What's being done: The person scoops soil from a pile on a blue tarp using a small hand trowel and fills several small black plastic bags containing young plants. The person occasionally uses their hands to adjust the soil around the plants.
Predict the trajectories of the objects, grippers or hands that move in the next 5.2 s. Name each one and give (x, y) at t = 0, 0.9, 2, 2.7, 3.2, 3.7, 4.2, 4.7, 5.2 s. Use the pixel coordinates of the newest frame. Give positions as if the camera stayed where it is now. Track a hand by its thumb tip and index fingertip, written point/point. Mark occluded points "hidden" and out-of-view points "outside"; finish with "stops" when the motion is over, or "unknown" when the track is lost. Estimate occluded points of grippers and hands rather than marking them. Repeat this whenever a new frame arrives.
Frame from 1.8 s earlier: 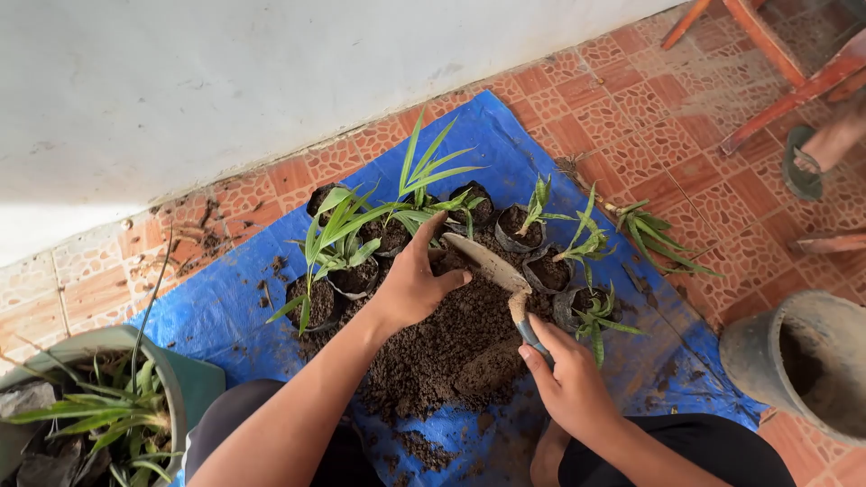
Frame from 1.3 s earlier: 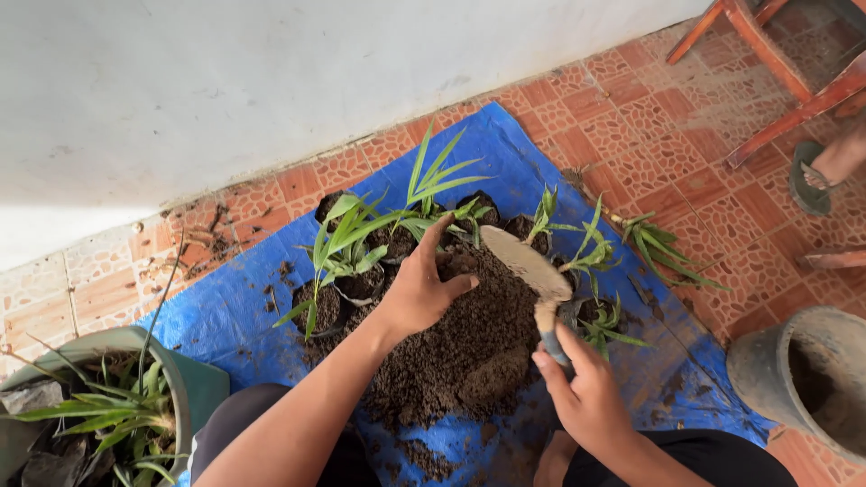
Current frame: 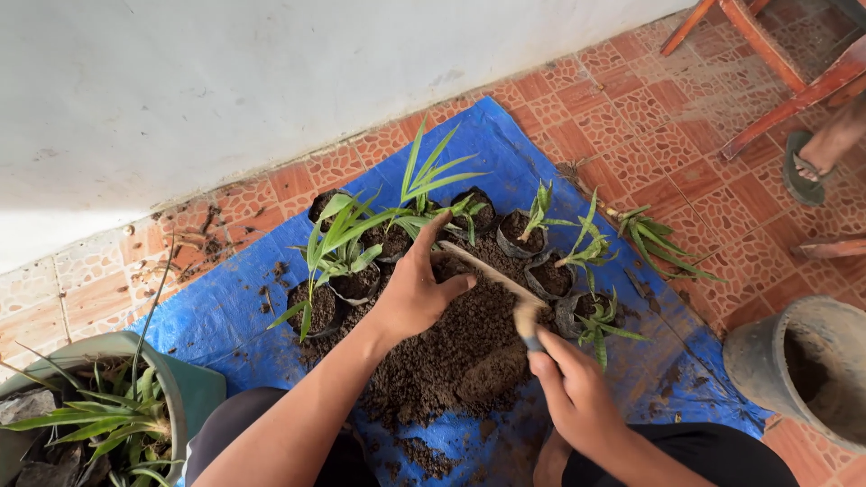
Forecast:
hand trowel with blue handle: (521, 299) (535, 299) (528, 284) (528, 283) (544, 285) (523, 283) (538, 283) (540, 282) (532, 292)
left hand: (471, 286)/(449, 212) (473, 293)/(457, 216) (478, 287)/(473, 252) (475, 276)/(466, 246) (468, 269)/(465, 247) (472, 273)/(470, 248) (465, 279)/(460, 224) (473, 278)/(470, 246) (470, 275)/(463, 243)
right hand: (533, 358)/(521, 335) (543, 361)/(534, 326) (545, 347)/(541, 315) (544, 349)/(539, 315) (546, 350)/(550, 313) (536, 350)/(538, 317) (542, 354)/(544, 312) (546, 353)/(539, 315) (544, 362)/(534, 327)

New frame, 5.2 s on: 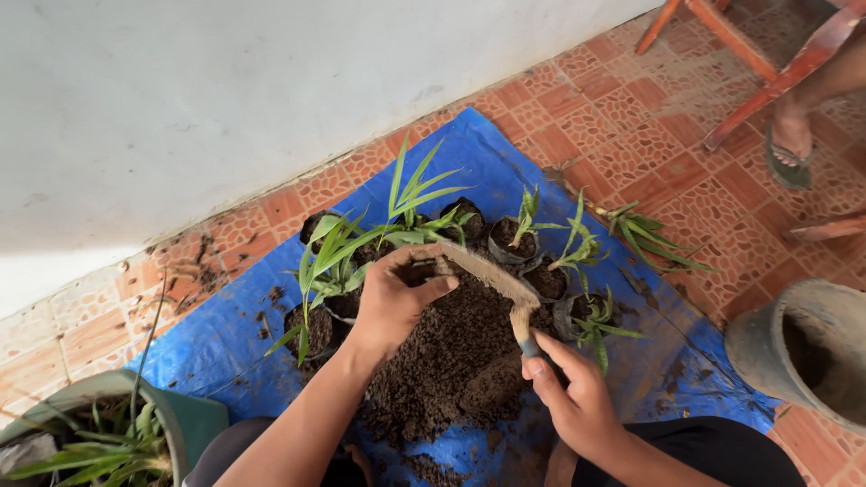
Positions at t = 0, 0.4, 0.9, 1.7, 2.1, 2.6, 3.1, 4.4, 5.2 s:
left hand: (453, 285)/(445, 254) (450, 276)/(445, 247) (442, 271)/(437, 247) (439, 268)/(439, 251) (443, 270)/(440, 250) (436, 269)/(431, 233) (440, 270)/(431, 232) (441, 277)/(436, 235) (448, 281)/(445, 250)
right hand: (533, 367)/(522, 332) (541, 352)/(529, 316) (536, 347)/(513, 329) (519, 363)/(510, 339) (520, 364)/(512, 352) (508, 368)/(497, 333) (523, 369)/(524, 333) (517, 355)/(509, 363) (523, 354)/(507, 326)

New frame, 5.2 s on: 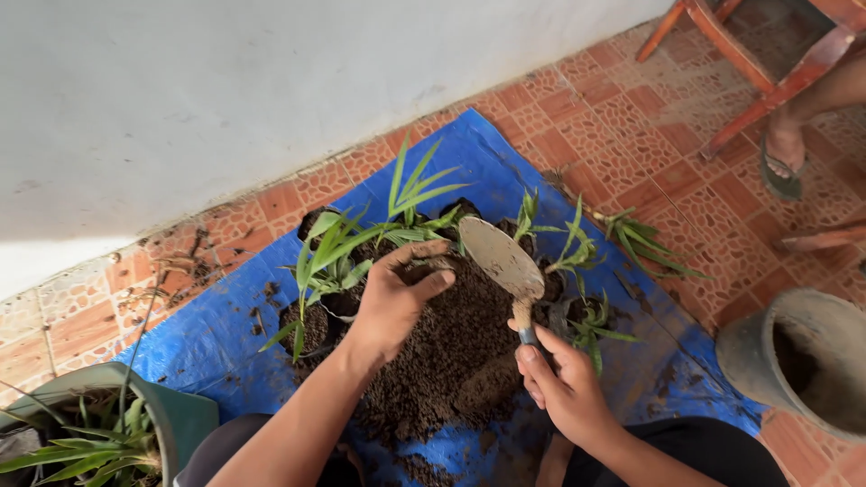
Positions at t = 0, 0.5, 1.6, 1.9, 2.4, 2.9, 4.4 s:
hand trowel with blue handle: (520, 289) (507, 299) (518, 293) (507, 300) (500, 321) (499, 317) (523, 284)
left hand: (451, 278)/(448, 247) (450, 274)/(448, 247) (448, 281)/(442, 249) (451, 285)/(449, 253) (456, 300)/(485, 271) (450, 294)/(474, 267) (445, 268)/(428, 224)
right hand: (524, 352)/(508, 324) (529, 348)/(504, 335) (530, 342)/(511, 325) (526, 347)/(502, 333) (527, 345)/(493, 347) (526, 343)/(493, 344) (521, 351)/(510, 332)

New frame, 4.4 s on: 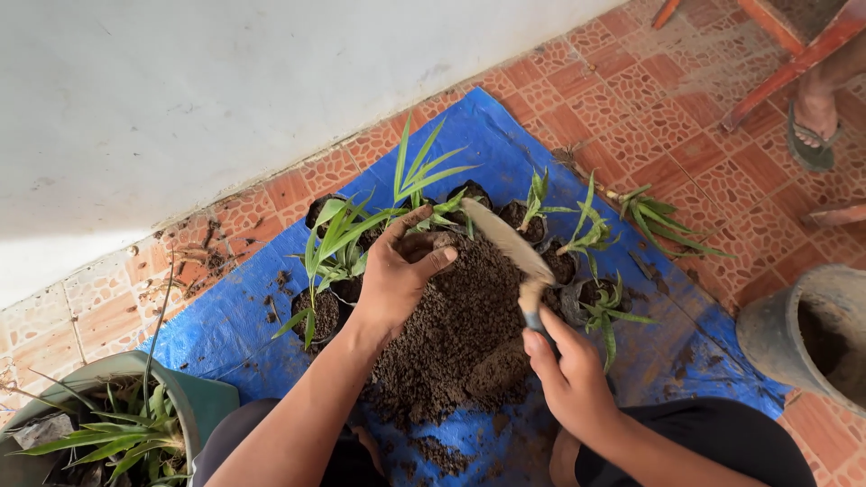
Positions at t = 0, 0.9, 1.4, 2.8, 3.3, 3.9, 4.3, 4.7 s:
hand trowel with blue handle: (530, 271) (511, 276) (513, 283) (513, 273) (528, 279) (526, 259) (528, 254) (521, 251)
left hand: (449, 255)/(432, 210) (452, 256)/(430, 204) (455, 259)/(433, 201) (440, 259)/(431, 206) (438, 257)/(429, 204) (456, 265)/(452, 258) (418, 314)/(425, 301) (434, 321)/(438, 310)
right hand: (529, 339)/(518, 320) (524, 341)/(523, 308) (522, 345)/(520, 317) (526, 332)/(525, 300) (531, 342)/(539, 308) (540, 315)/(533, 292) (544, 310)/(538, 287) (540, 309)/(529, 289)

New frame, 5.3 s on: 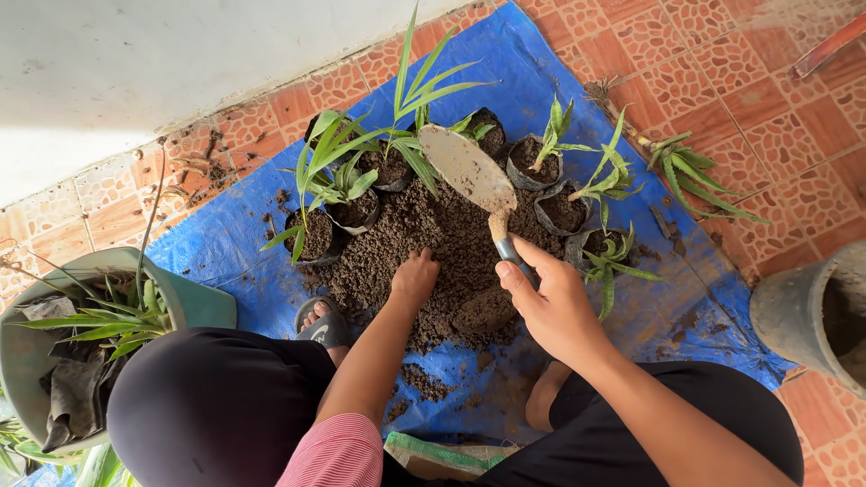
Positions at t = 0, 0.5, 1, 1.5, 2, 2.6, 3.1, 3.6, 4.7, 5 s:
hand trowel with blue handle: (490, 203) (488, 209) (490, 201) (489, 206) (492, 208) (493, 223) (492, 220) (486, 226) (493, 216) (490, 217)
clump of soil: hidden (416, 214) (415, 209) (422, 191) (412, 194) (399, 192) (397, 190) (406, 188) stops
left hand: (423, 276)/(429, 271) (422, 225)/(427, 209) (414, 189)/(432, 189) (427, 206)/(442, 172) (432, 191)/(434, 176) (426, 203)/(431, 169) (421, 211)/(424, 154) (425, 209)/(428, 156) (432, 202)/(435, 180) (432, 195)/(437, 183)
right hand: (505, 265)/(503, 241) (506, 262)/(508, 240) (500, 260)/(504, 238) (499, 258)/(500, 239) (504, 266)/(509, 237) (501, 285)/(510, 253) stops

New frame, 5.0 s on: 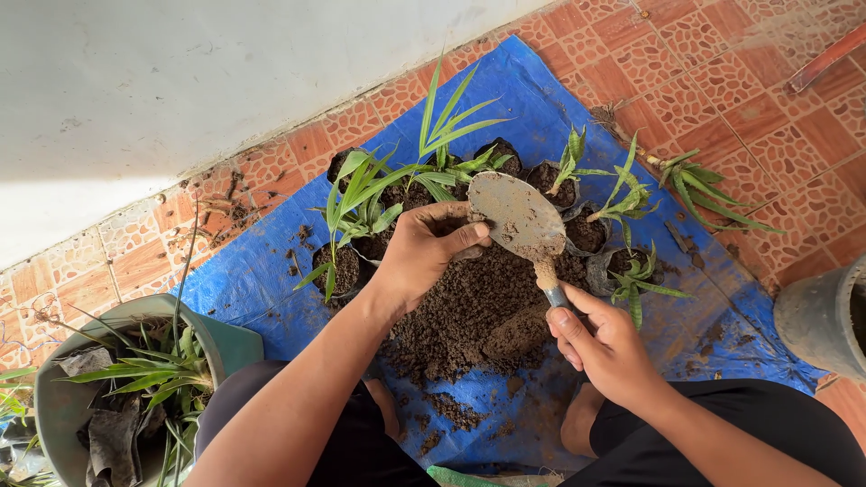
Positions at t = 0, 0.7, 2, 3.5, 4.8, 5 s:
left hand: (483, 231)/(484, 217) (480, 239)/(481, 241) (471, 240)/(479, 207) stops
right hand: (557, 316)/(541, 281) (550, 317)/(554, 287) (560, 306)/(557, 272) (554, 307)/(549, 273) (551, 316)/(558, 280) (554, 317)/(562, 281)

